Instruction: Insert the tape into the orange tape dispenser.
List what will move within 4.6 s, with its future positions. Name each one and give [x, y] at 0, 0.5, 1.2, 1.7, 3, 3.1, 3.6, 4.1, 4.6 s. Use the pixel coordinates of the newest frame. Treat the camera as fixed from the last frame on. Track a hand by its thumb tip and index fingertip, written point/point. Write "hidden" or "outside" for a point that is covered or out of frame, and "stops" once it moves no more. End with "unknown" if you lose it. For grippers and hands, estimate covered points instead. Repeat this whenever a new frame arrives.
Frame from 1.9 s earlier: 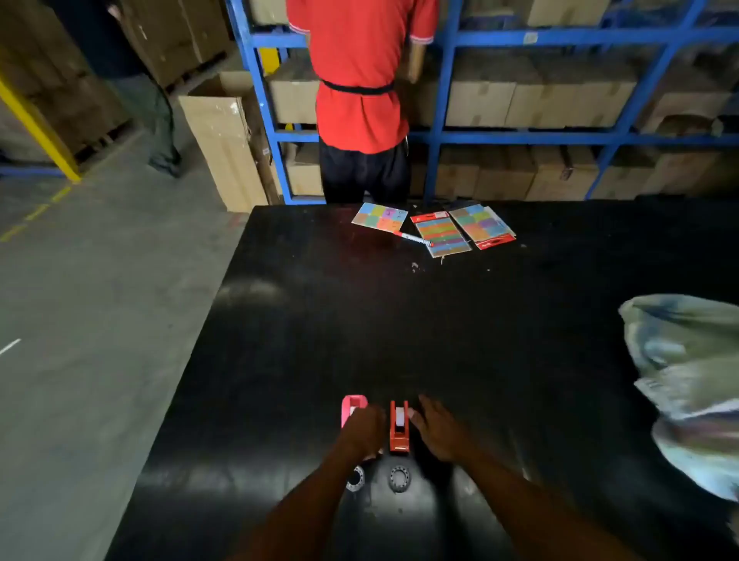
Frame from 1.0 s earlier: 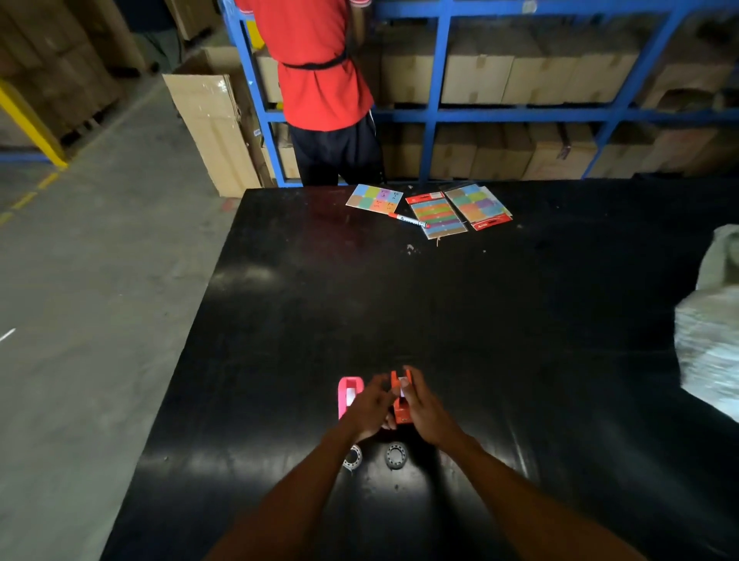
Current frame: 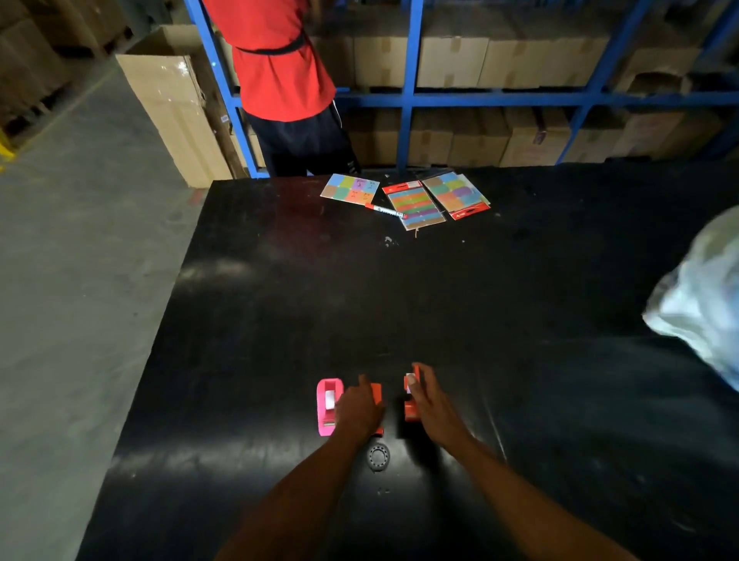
orange tape dispenser half with hub: [413, 396] [413, 395] [420, 413] [422, 420] [439, 425] [438, 426] [438, 444] [411, 464] [414, 457]
clear tape roll: [379, 457] [379, 457] [379, 457] [379, 457] [381, 457] [382, 457] [390, 452] [387, 450] [395, 447]
white tape roll: [409, 383] [408, 382] [413, 396] [393, 403] [418, 456] stops
left hand: [382, 399]/[359, 375] [386, 399]/[361, 378] [413, 413]/[415, 395] [399, 418]/[394, 404] [397, 478]/[386, 435] [391, 482]/[385, 434] [401, 469]/[392, 443] [402, 476]/[396, 453] [407, 475]/[403, 437]
right hand: [409, 376]/[408, 366] [409, 375]/[410, 364] [424, 393]/[414, 377] [430, 399]/[421, 381] [444, 404]/[434, 391] [442, 406]/[433, 393] [442, 424]/[431, 409] [407, 441]/[399, 421] [414, 427]/[406, 411]

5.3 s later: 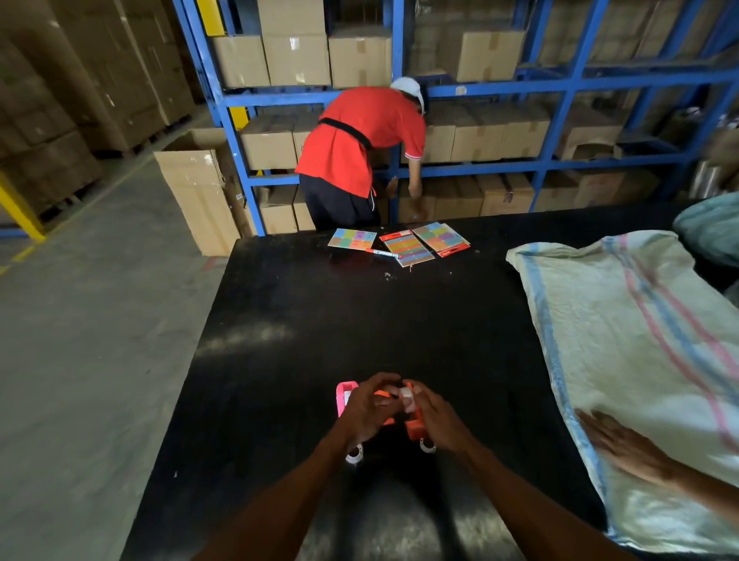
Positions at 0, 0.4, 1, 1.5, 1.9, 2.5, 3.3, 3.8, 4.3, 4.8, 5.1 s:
orange tape dispenser half with hub: [415, 414] [416, 401] [423, 391] [423, 388] [428, 382] [417, 385] [402, 378] [400, 368] [391, 363] [383, 370] [379, 378]
orange tape dispenser cover half: [385, 406] [385, 406] [389, 399] [393, 394] [412, 380] [403, 381] [389, 376] [387, 366] [378, 362] [371, 369] [369, 374]
clear tape roll: [406, 399] [412, 384] [419, 376] [419, 372] [424, 367] [410, 369] [396, 362] [392, 353] [384, 349] [375, 355] [374, 358]
left hand: [410, 404]/[405, 383] [383, 374]/[383, 377] [396, 389]/[381, 377] [400, 391]/[384, 378] [416, 373]/[412, 363] [411, 372]/[405, 361] [392, 367]/[388, 354] [388, 358]/[385, 345] [370, 346]/[385, 349] [368, 356]/[384, 358] [366, 359]/[384, 367]
right hand: [415, 391]/[403, 385] [418, 380]/[410, 371] [426, 372]/[417, 367] [426, 368]/[417, 364] [430, 363]/[423, 359] [414, 365]/[408, 356] [393, 365]/[392, 351] [394, 350]/[386, 342] [389, 341]/[384, 330] [383, 350]/[376, 329] [372, 368]/[367, 345]

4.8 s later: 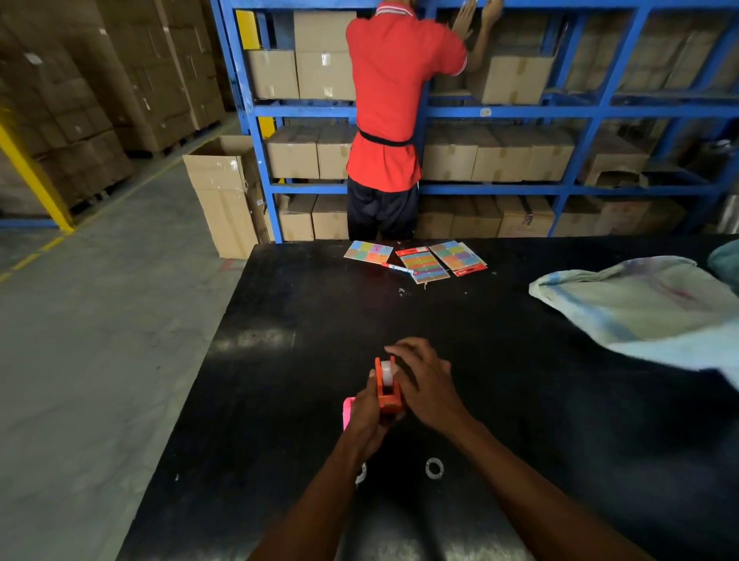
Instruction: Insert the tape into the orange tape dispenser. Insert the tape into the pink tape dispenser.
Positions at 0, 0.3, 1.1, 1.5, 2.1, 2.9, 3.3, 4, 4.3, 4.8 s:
orange tape dispenser half with hub: [394, 390] [389, 398] [384, 397] [378, 383] [388, 384] [401, 399] [405, 409] stops
orange tape dispenser cover half: [381, 387] [379, 392] [370, 395] [366, 383] [376, 384] [390, 397] [396, 404] [397, 407] [397, 407] [388, 410]
clear tape roll: [387, 374] [386, 377] [378, 380] [374, 374] [384, 375] [396, 389] [401, 402] [401, 408] stops
left hand: [380, 374]/[396, 377] [377, 377]/[395, 386] [370, 376]/[381, 389] [380, 378]/[375, 383] [376, 368]/[387, 379] [390, 380]/[393, 389] [389, 411]/[394, 411] [400, 418]/[404, 409] [401, 423]/[406, 410] [380, 416]/[386, 408]
right hand: [396, 369]/[389, 347] [383, 387]/[379, 363] [387, 367]/[382, 369] [381, 412]/[380, 409] [384, 422]/[383, 417] [407, 391]/[398, 396] [409, 401]/[402, 404] [407, 410]/[400, 418] [408, 411]/[400, 418] [422, 403]/[416, 414]

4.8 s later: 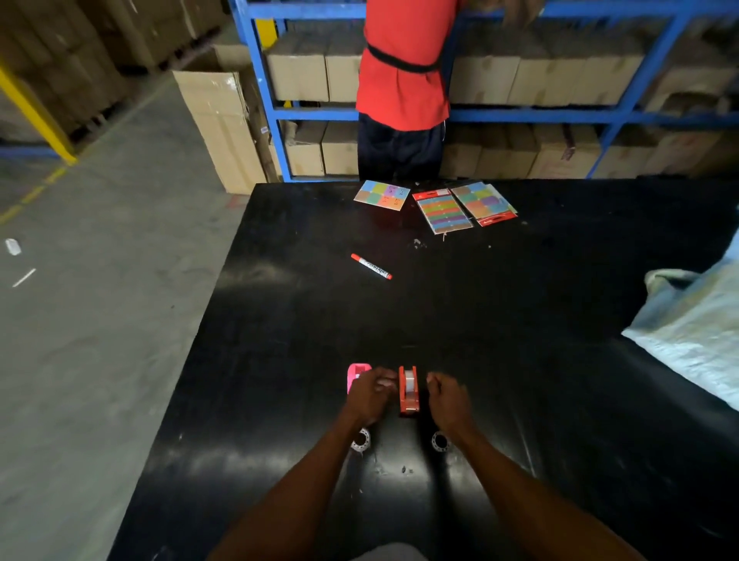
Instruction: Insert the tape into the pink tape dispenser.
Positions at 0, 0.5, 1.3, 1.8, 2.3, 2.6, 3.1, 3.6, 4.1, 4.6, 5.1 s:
white tape roll: [359, 382] [359, 382] [360, 383] [359, 381] [357, 378] [355, 387] [356, 409] [354, 408] [352, 414] [376, 444] [377, 448]
left hand: [386, 391]/[392, 381] [327, 383]/[330, 372] [358, 414]/[354, 361] [356, 415]/[353, 361] [350, 382]/[353, 377] [346, 393]/[349, 390] [346, 418]/[348, 417] [346, 412]/[347, 411] [336, 421]/[337, 419] [338, 423]/[340, 414] [337, 417]/[339, 412]
right hand: [432, 378]/[424, 388] [386, 380]/[384, 388] [356, 392]/[359, 375] [354, 392]/[359, 379] [354, 387]/[364, 380] [350, 395]/[359, 394] [348, 415]/[360, 419] [347, 427]/[351, 423] [341, 426]/[348, 411] [370, 457]/[372, 442] [374, 464]/[377, 437]

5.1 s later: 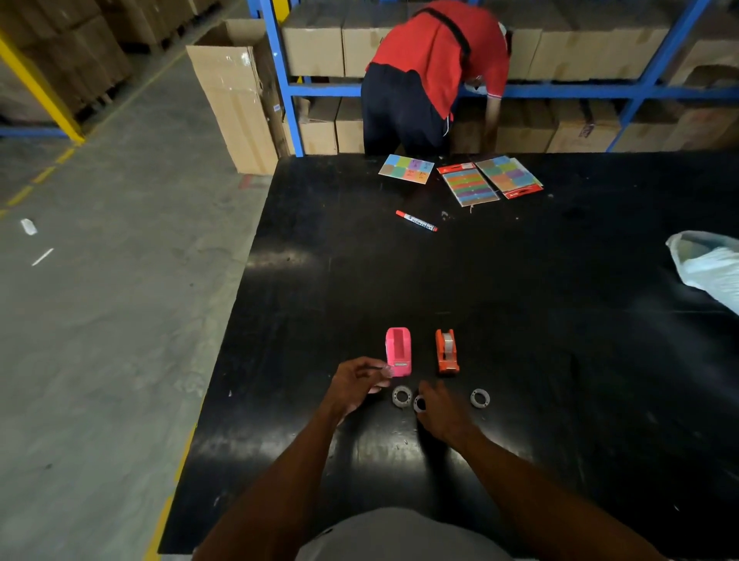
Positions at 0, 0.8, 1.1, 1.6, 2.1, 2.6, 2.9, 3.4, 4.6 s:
clear tape roll: [402, 397] [399, 395] [394, 378] [393, 374] [399, 372] [400, 374] [400, 373] [405, 352] [401, 348]
left hand: [386, 372]/[387, 368] [374, 377]/[373, 372] [383, 381]/[385, 377] [382, 375]/[387, 372] [392, 374]/[397, 373] [392, 378]/[398, 376] [391, 379]/[396, 377] [381, 366]/[388, 364] [393, 351]/[390, 334]
right hand: [419, 418]/[420, 393] [398, 404]/[395, 382] [391, 390]/[391, 372] [392, 388]/[392, 359] [396, 386]/[396, 358] [400, 387]/[399, 361] [402, 384]/[398, 368] [410, 364]/[407, 348] [399, 346]/[400, 334]

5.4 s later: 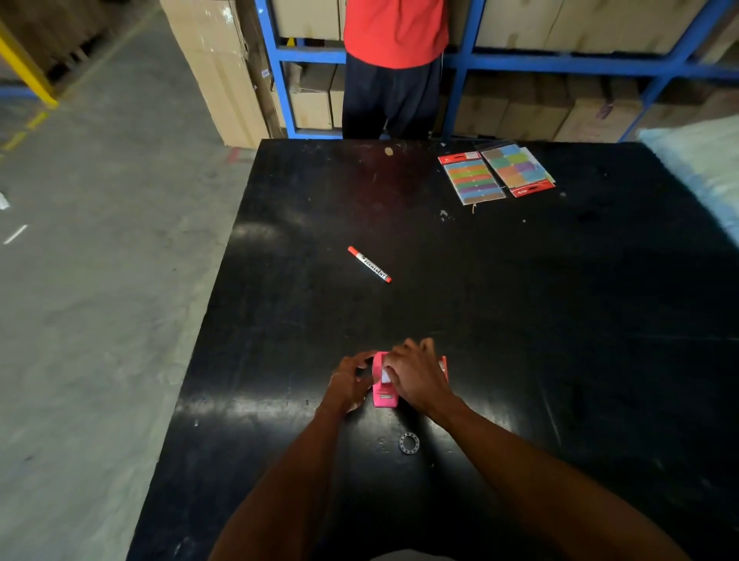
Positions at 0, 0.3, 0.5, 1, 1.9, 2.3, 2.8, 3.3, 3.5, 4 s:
white tape roll: [471, 436] [471, 436] [471, 436] [471, 436] [471, 436] [466, 445] [460, 457] [372, 417] [354, 388] [347, 378]
white tape roll: [409, 443] [409, 443] [409, 443] [409, 443] [409, 443] [409, 443] [404, 451] [325, 400] [318, 385] [322, 376]
left hand: [384, 377]/[382, 358] [381, 378]/[379, 357] [382, 382]/[382, 358] [380, 381]/[380, 357] [387, 403]/[374, 375] [404, 448]/[400, 430] [409, 471]/[411, 443] [330, 415]/[324, 386] [320, 401]/[316, 371] [322, 382]/[324, 361]
right hand: [385, 365]/[388, 367] [387, 384]/[391, 386] [391, 403]/[392, 404] [388, 411]/[388, 412] [401, 438]/[399, 426] [464, 453]/[465, 438] [462, 471]/[457, 448] [370, 424]/[371, 411] [356, 398]/[358, 381] [354, 382]/[352, 370]

